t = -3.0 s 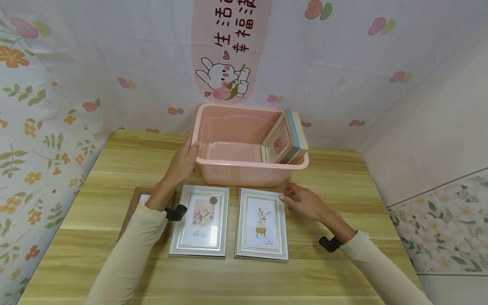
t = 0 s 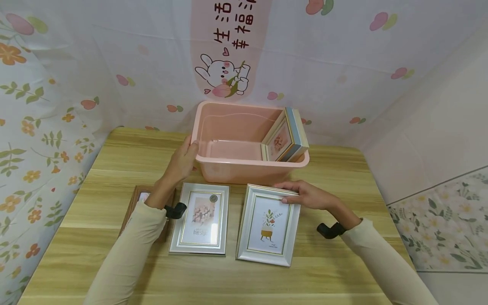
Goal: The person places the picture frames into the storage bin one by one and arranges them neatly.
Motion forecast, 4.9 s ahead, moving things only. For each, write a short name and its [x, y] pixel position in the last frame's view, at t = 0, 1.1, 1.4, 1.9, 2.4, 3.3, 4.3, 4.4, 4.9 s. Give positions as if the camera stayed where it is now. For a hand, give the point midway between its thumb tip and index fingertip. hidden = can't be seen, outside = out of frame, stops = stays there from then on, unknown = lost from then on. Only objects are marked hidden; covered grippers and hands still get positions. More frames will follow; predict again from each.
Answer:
white picture frame with yellow vase illustration: [268, 225] [278, 204] [282, 190] [288, 172] [289, 148] [294, 107] [284, 113] [284, 113] [281, 119]
right hand: [279, 194] [290, 174] [298, 161] [308, 141] [315, 117] [335, 90] [317, 97] [315, 98] [306, 102]

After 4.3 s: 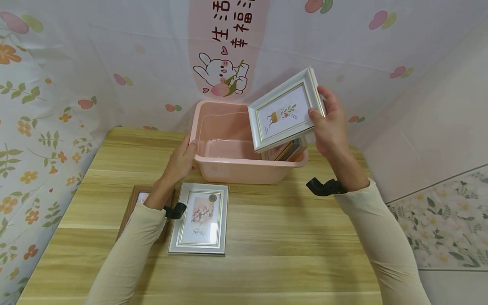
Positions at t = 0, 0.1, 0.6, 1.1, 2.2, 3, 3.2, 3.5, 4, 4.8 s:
white picture frame with yellow vase illustration: [284, 113] [283, 113] [280, 118] [277, 122] [275, 129] [272, 134] stops
right hand: [316, 96] [314, 97] [305, 101] [300, 106] [290, 116] [283, 122] [280, 124] [280, 125] [278, 127] [275, 128]

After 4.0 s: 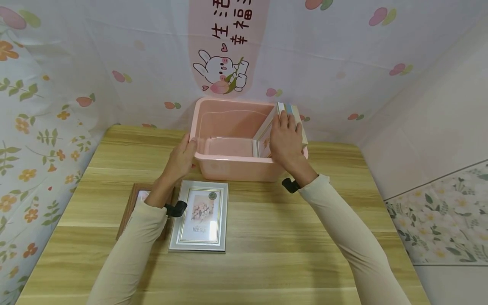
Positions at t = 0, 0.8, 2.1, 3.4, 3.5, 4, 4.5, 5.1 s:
white picture frame with pink flower photo: [201, 215] [201, 215] [201, 215] [201, 215] [201, 215] [206, 221] [207, 223] [211, 223]
right hand: [278, 125] [275, 126] [235, 174] [221, 195] [221, 195] [223, 197] [227, 196] [231, 195]

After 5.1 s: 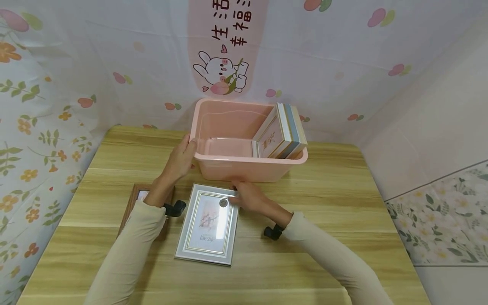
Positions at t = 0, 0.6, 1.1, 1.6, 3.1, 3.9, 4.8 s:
white picture frame with pink flower photo: [210, 223] [216, 222] [220, 221] [223, 220] [240, 183] [254, 151] [266, 110]
right hand: [231, 195] [232, 196] [232, 193] [233, 193] [257, 156] [276, 122] [298, 87]

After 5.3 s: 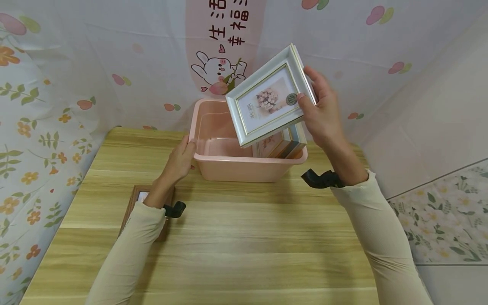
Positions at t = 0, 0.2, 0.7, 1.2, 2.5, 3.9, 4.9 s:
white picture frame with pink flower photo: [268, 99] [271, 98] [272, 103] [272, 109] [268, 123] [264, 128] [262, 133]
right hand: [304, 80] [304, 79] [302, 84] [300, 92] [289, 106] [281, 113] [273, 122]

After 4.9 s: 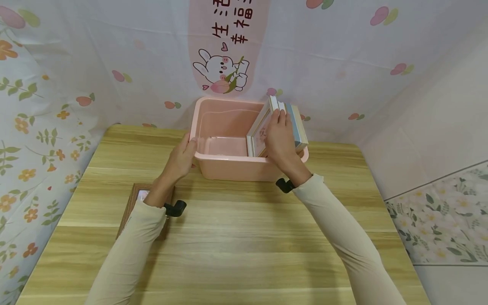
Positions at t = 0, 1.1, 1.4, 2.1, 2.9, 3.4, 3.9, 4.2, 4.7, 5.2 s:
left hand: [198, 135] [198, 135] [198, 135] [198, 136] [198, 136] [197, 134] [193, 139] [189, 148] [174, 177] [169, 188]
right hand: [275, 122] [273, 122] [272, 123] [283, 136] [288, 135] unknown

